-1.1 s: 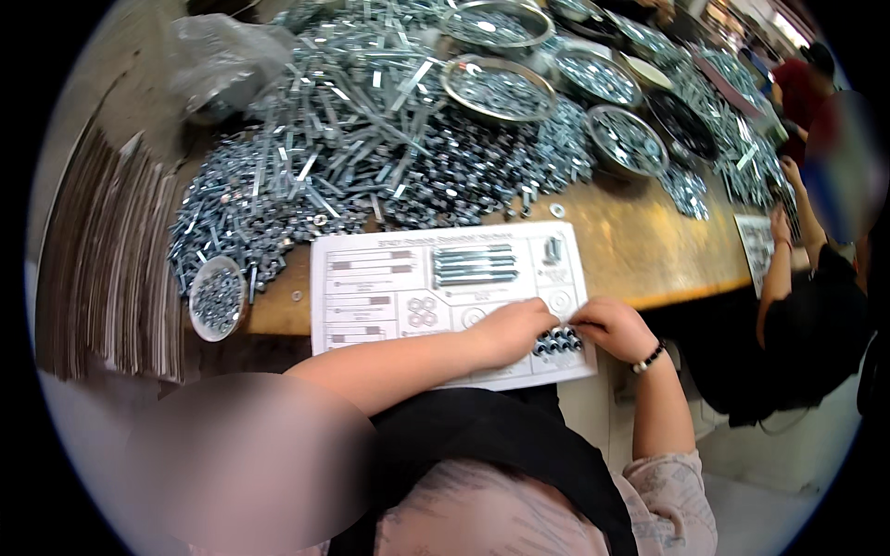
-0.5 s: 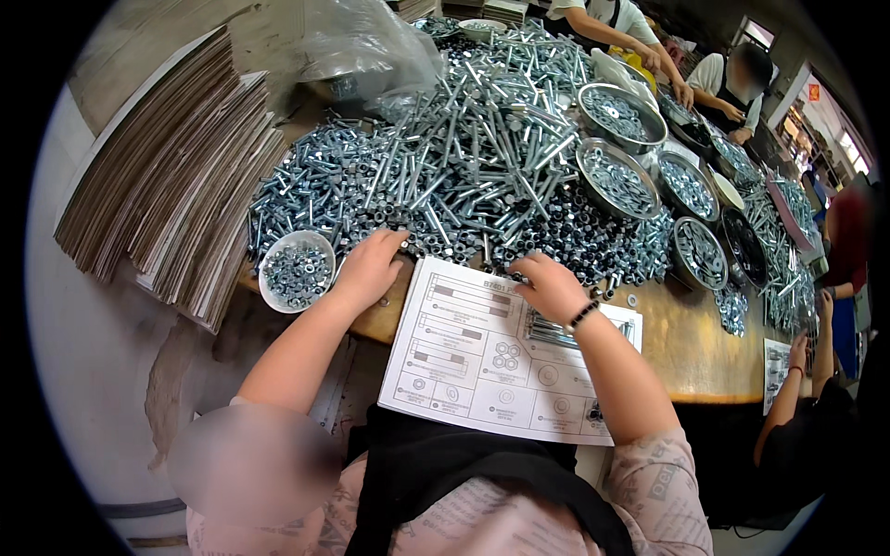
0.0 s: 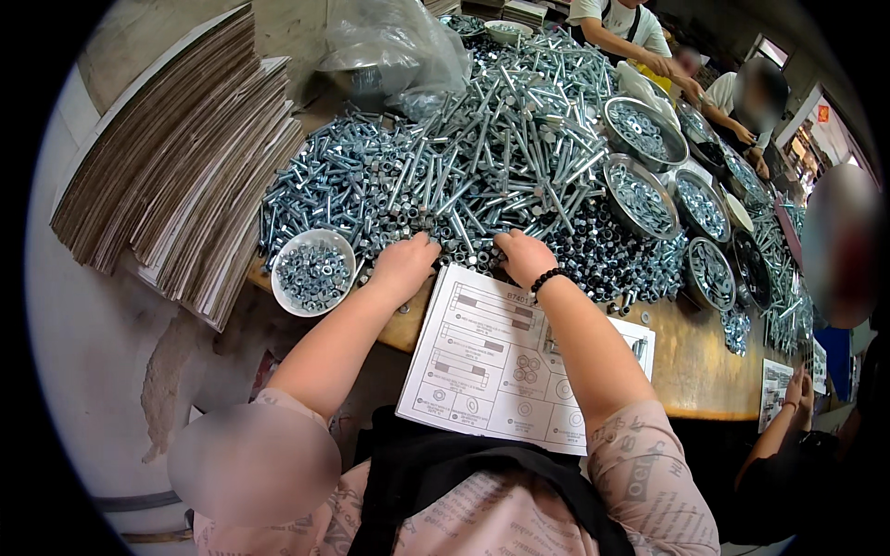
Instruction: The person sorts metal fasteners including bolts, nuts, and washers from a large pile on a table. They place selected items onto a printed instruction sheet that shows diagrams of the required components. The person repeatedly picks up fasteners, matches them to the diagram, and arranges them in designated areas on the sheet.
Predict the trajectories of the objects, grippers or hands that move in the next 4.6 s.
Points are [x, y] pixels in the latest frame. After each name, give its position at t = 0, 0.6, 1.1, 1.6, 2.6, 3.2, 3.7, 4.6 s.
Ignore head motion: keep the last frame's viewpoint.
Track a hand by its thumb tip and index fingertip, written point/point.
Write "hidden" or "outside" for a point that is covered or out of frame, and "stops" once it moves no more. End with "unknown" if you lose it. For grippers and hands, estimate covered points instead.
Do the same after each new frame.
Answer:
handful of silver hex nuts: hidden [424, 249] [417, 231] [511, 357] [509, 362] [511, 365] [516, 365] [507, 368]
handful of silver hex nuts: hidden [490, 244] [534, 290] [531, 361] [523, 366] [529, 373] [528, 368] [519, 373]
left hand: [428, 271]/[432, 253] [426, 267]/[427, 259] [429, 254]/[427, 250] [511, 355]/[505, 351] [508, 376]/[517, 355] [506, 375]/[523, 353] [510, 382]/[525, 348] [441, 329]/[444, 315]
right hand: [509, 260]/[502, 247] [502, 257]/[491, 250] [532, 297]/[530, 288] [542, 370]/[534, 355] [528, 378]/[538, 368] [531, 391]/[536, 366] [528, 386]/[539, 360] [602, 193]/[616, 185]

